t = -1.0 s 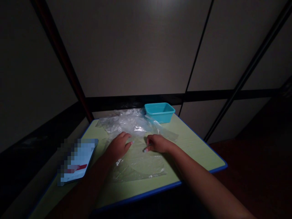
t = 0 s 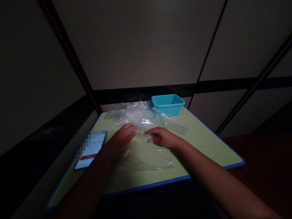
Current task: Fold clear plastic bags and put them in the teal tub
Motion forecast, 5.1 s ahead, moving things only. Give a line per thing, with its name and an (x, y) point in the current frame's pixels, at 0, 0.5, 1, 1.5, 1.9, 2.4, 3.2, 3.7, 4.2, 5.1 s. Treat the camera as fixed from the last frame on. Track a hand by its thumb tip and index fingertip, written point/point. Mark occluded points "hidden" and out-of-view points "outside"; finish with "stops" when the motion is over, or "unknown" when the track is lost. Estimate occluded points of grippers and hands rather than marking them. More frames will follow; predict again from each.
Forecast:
left hand: (136, 132)/(139, 129) (136, 134)/(138, 136) (139, 140)/(141, 143) (138, 143)/(141, 146) (138, 147)/(141, 144) (141, 146)/(142, 132) (142, 151)/(142, 134) (140, 149)/(142, 134) (143, 146)/(142, 131) unknown
right hand: (151, 142)/(146, 135) (151, 143)/(146, 135) (154, 140)/(149, 134) (153, 143)/(147, 134) (152, 161)/(142, 141) (153, 162)/(144, 143) (153, 162)/(144, 140) (159, 130)/(159, 129) (151, 138)/(150, 126) (155, 136)/(155, 123)

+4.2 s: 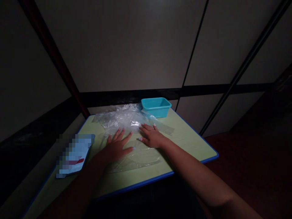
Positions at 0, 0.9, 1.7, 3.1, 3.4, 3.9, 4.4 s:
right hand: (140, 140)/(139, 128) (145, 138)/(144, 125) (145, 136)/(146, 122) (137, 150)/(132, 135) (135, 152)/(133, 136) (142, 134)/(141, 120) (191, 113)/(197, 101)

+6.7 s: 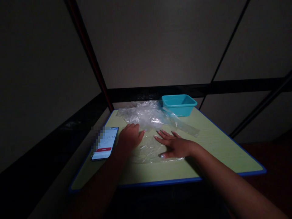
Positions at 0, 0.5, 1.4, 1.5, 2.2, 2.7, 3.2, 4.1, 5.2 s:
clear plastic bag: (153, 149) (154, 145) (155, 145) (155, 145) (156, 144) (156, 142) (155, 144) (156, 146) (154, 144)
left hand: (144, 131)/(139, 133) (154, 141)/(151, 140) (158, 149)/(160, 136) (158, 149)/(160, 136) (161, 148)/(162, 143) (161, 178)/(165, 165) (153, 186)/(163, 164) (154, 145)/(152, 130) (152, 145)/(151, 133)

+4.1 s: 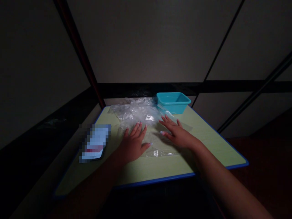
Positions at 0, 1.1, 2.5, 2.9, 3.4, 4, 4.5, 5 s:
left hand: (148, 143)/(147, 127) (146, 143)/(146, 130) (126, 172)/(133, 160) (126, 170)/(133, 160) (125, 166)/(134, 156) (127, 162)/(132, 154) (143, 155)/(150, 149) (126, 156)/(131, 149)
right hand: (162, 134)/(159, 122) (166, 168)/(170, 148) (183, 178)/(176, 160) (182, 170)/(176, 160) (164, 156)/(159, 149) (155, 153)/(155, 155) stops

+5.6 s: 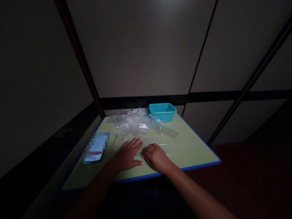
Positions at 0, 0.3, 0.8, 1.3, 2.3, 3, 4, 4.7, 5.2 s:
left hand: (141, 164)/(144, 144) (137, 165)/(147, 145) (139, 142)/(141, 141) (138, 142)/(137, 145) (138, 141)/(136, 143) (138, 139)/(136, 143) (136, 138)/(130, 142) stops
right hand: (143, 157)/(144, 157) (143, 154)/(143, 153) (144, 143)/(142, 146) (146, 141)/(146, 142) (149, 135)/(150, 138) (152, 139)/(153, 141) (153, 137)/(152, 140) (152, 136)/(152, 139) (150, 137)/(152, 138)

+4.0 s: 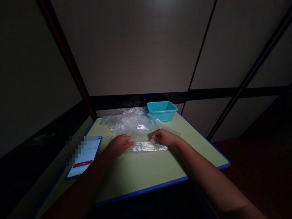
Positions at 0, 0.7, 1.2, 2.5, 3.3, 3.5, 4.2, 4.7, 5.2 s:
left hand: (135, 142)/(127, 147) (134, 143)/(129, 147) (132, 143)/(128, 147) (126, 153)/(128, 147) (113, 155)/(118, 156) (113, 152)/(116, 155) (118, 144)/(123, 145) (116, 153)/(117, 154) (133, 138)/(133, 140)

